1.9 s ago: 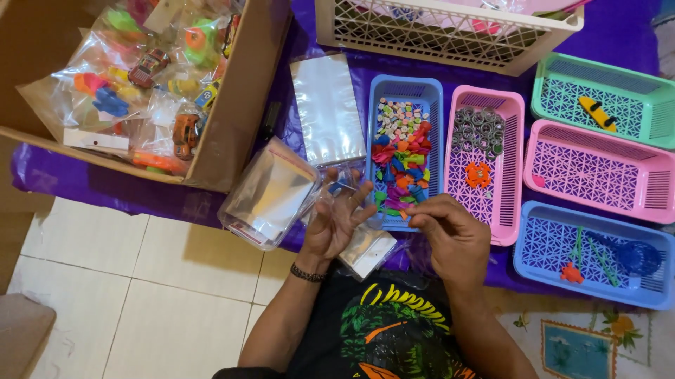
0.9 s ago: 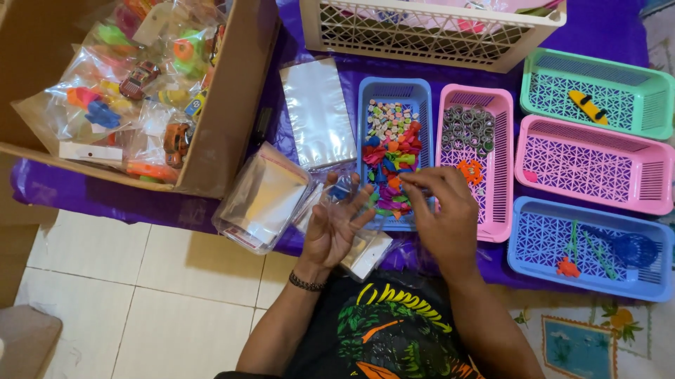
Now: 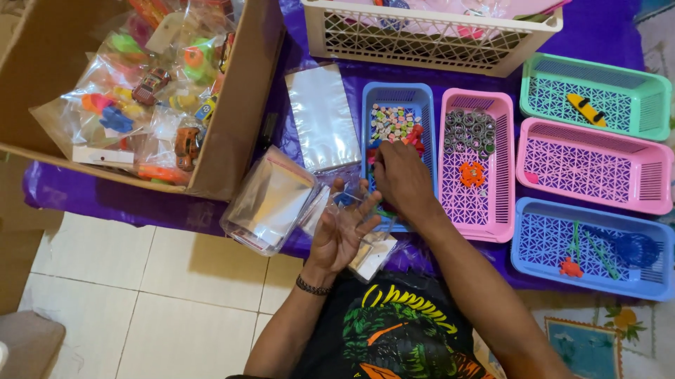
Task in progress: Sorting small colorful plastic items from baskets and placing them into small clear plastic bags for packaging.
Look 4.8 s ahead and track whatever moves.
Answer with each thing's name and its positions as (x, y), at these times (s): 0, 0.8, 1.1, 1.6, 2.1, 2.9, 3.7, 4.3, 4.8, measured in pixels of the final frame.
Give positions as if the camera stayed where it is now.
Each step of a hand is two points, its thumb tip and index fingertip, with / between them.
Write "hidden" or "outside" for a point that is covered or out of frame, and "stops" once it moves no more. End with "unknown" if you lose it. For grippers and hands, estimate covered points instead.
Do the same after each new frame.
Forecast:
small clear plastic bag: (349, 207) (342, 211) (344, 208) (347, 206) (349, 205) (354, 202) (363, 209) (368, 209) (372, 212)
small red-orange balloon: hidden hidden (394, 156) (398, 172) (401, 185) (411, 199) (416, 212) (416, 213) (405, 215)
left hand: (324, 215)/(340, 180) (318, 216)/(333, 178) (318, 211)/(335, 177) (321, 210)/(338, 176) (322, 209)/(339, 175) (329, 208)/(340, 172) (323, 198)/(345, 177) stops
right hand: (377, 167)/(382, 162) (384, 173)/(377, 172) (388, 175)/(388, 155) (395, 174)/(393, 170) (408, 189)/(403, 185) (411, 200)/(411, 193) (420, 209)/(416, 203) (418, 217)/(421, 210) (403, 217)/(409, 222)

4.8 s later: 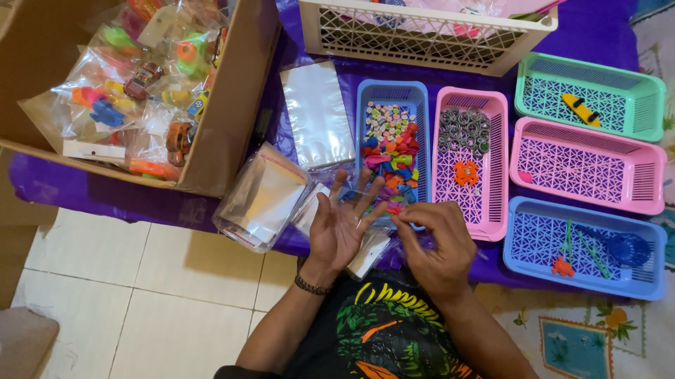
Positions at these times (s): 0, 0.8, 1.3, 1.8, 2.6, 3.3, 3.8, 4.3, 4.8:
small clear plastic bag: (364, 207) (365, 208) (361, 208) (337, 199) (340, 196) (343, 196) (345, 196) (349, 197) (358, 198)
small red-orange balloon: (395, 210) (384, 209) (366, 206) (323, 190) (328, 190) (333, 192) (335, 192) (338, 193) (344, 196)
small magenta balloon: hidden hidden hidden hidden (388, 196) (385, 195) (396, 192) (406, 199) (429, 200)
left hand: (318, 192)/(345, 172) (316, 194)/(345, 172) (318, 193)/(346, 173) (295, 185)/(312, 162) (303, 186)/(320, 164) (307, 188)/(324, 164) (310, 189)/(328, 165) (312, 190)/(331, 168) (320, 193)/(338, 168)
right hand: (394, 212)/(399, 216) (385, 214)/(382, 218) (399, 211)/(389, 210) (416, 199)/(412, 192) (406, 198)/(395, 194) (390, 211)/(387, 199) (401, 198)/(392, 191) (400, 203)/(411, 198) (435, 199)/(431, 192)

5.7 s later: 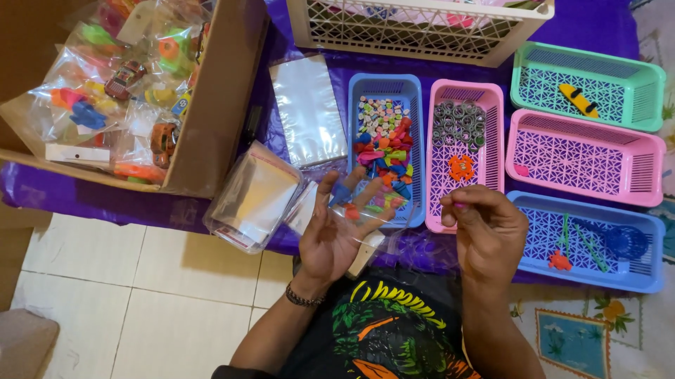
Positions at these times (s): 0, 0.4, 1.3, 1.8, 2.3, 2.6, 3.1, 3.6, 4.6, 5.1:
small clear plastic bag: (364, 214) (364, 219) (371, 214) (370, 212) (369, 207) (369, 200) (381, 205) (386, 209) (381, 211) (380, 210)
small red-orange balloon: (351, 212) (353, 212) (355, 209) (355, 207) (355, 205) (356, 204) (367, 208) (368, 209) (370, 219) (369, 216)
small magenta balloon: (460, 205) (464, 199) (453, 205) (439, 193) (423, 186) (432, 184) (441, 174) (438, 174) (441, 181) (435, 180)
left hand: (322, 204)/(334, 172) (321, 206)/(335, 173) (349, 208)/(345, 170) (366, 227)/(343, 163) (359, 218)/(331, 160) (336, 200)/(320, 156) (344, 233)/(332, 162) (369, 249)/(382, 158) (397, 244)/(357, 168) (391, 234)/(353, 181)
right hand: (458, 203)/(460, 197) (468, 201)/(460, 201) (464, 198)/(453, 202) (440, 204)/(443, 184) (397, 223)/(426, 177) (408, 215)/(435, 174) (419, 215)/(447, 165) (418, 220)/(445, 166) (419, 220)/(447, 176) (411, 217)/(442, 171)

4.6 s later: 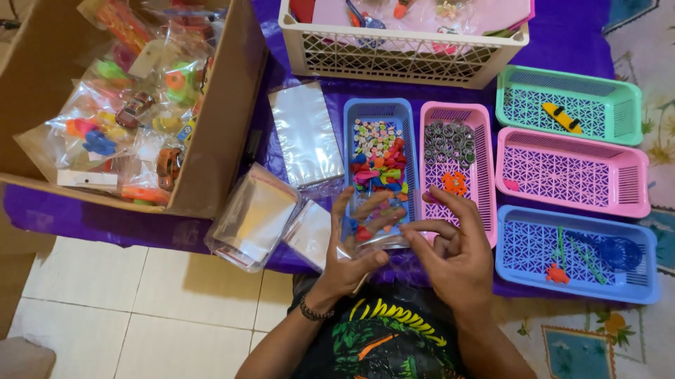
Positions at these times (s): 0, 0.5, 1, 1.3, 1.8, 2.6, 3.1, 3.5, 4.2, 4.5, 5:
small clear plastic bag: (374, 225) (374, 224) (378, 231) (382, 237) (381, 241) (313, 218) (316, 215) (316, 216) (342, 221) (343, 221) (349, 220)
small red-orange balloon: (364, 234) (363, 231) (361, 233) (365, 237) (365, 241) (300, 225) (304, 229) (305, 229) (326, 233) (326, 233) (331, 232)
small magenta balloon: (429, 195) (423, 195) (437, 230) (438, 236) (417, 247) (298, 214) (301, 219) (303, 219) (325, 221) (325, 222) (330, 222)
small blue balloon: hidden hidden hidden hidden hidden (389, 171) (384, 168) (387, 169) (401, 204) (412, 212) (430, 216)
left hand: (390, 257)/(350, 184) (385, 247)/(347, 198) (369, 249)/(357, 198) (368, 257)/(361, 198) (369, 262)/(362, 201) (303, 245)/(281, 183) (304, 249)/(282, 188) (306, 249)/(287, 187) (327, 250)/(312, 189) (328, 251)/(314, 190) (338, 252)/(314, 186)
right hand: (410, 233)/(435, 190) (403, 230)/(430, 186) (441, 230)/(450, 230) (431, 239)/(441, 234) (412, 250)/(422, 247) (406, 188)/(407, 184) (378, 184)/(379, 177) (394, 181)/(386, 168) (411, 207)/(404, 199) (416, 206)/(415, 203) (438, 211)/(431, 216)

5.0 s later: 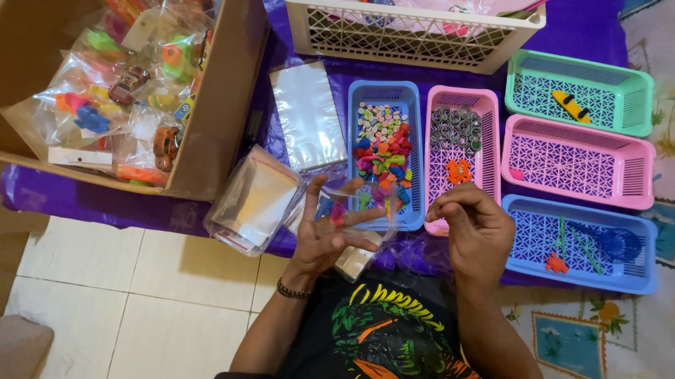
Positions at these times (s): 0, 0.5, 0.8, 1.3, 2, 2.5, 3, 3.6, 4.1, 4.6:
small clear plastic bag: (355, 211) (361, 210) (364, 213) (364, 213) (370, 220) (334, 200) (335, 200) (347, 206) (360, 212) (362, 214)
small red-orange balloon: (337, 222) (342, 223) (345, 224) (345, 224) (350, 229) (317, 216) (316, 216) (326, 219) (340, 224) (342, 224)
small magenta balloon: (336, 212) (343, 210) (347, 211) (347, 211) (354, 216) (319, 202) (318, 202) (329, 208) (343, 211) (345, 212)
small blue balloon: (441, 210) (449, 210) (462, 206) (433, 194) (363, 225) (327, 215) (327, 216) (336, 217) (350, 224) (353, 224)
small bright pink balloon: hidden hidden hidden (363, 164) (363, 164) (363, 164) (362, 164) (407, 194) (413, 217) (428, 212)
left hand: (344, 242)/(321, 175) (347, 250)/(323, 177) (351, 252)/(328, 178) (351, 250)/(328, 177) (354, 255)/(340, 181) (319, 236)/(302, 170) (318, 237)/(301, 170) (330, 241)/(313, 174) (346, 250)/(327, 177) (347, 251)/(330, 177)
right hand: (449, 204)/(440, 209) (455, 213)/(448, 214) (449, 214)/(458, 202) (437, 199)/(433, 186) (419, 217)/(395, 220) (412, 179)/(407, 172) (372, 163)/(372, 158) (418, 190)/(402, 181) (417, 211)/(422, 212) (424, 215)/(424, 204)

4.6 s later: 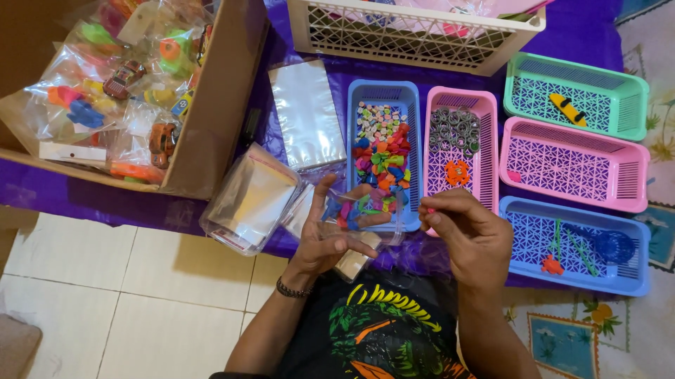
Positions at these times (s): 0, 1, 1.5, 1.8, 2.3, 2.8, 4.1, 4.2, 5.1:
small clear plastic bag: (363, 213) (361, 215) (352, 210) (343, 204) (331, 200) (344, 203) (366, 215) stops
small bright pink balloon: (430, 212) (356, 226) (345, 219) (333, 215) (323, 211) (335, 214) (355, 225) stops
small magenta balloon: hidden hidden hidden (361, 153) (358, 155) (386, 182) (413, 213) (412, 215) (374, 224)
left hand: (348, 250)/(330, 175) (342, 244)/(331, 174) (330, 238)/(326, 172) (318, 229)/(321, 168) (311, 230)/(303, 166) (325, 233)/(314, 167) (346, 247)/(334, 175) stops
right hand: (426, 215)/(426, 203) (420, 211)/(406, 210) (418, 208)/(408, 206) (407, 171)/(400, 162) (363, 171)/(362, 162) (395, 188)/(393, 179) (414, 213)/(415, 204) (413, 212)/(414, 203) (421, 207)/(398, 215)

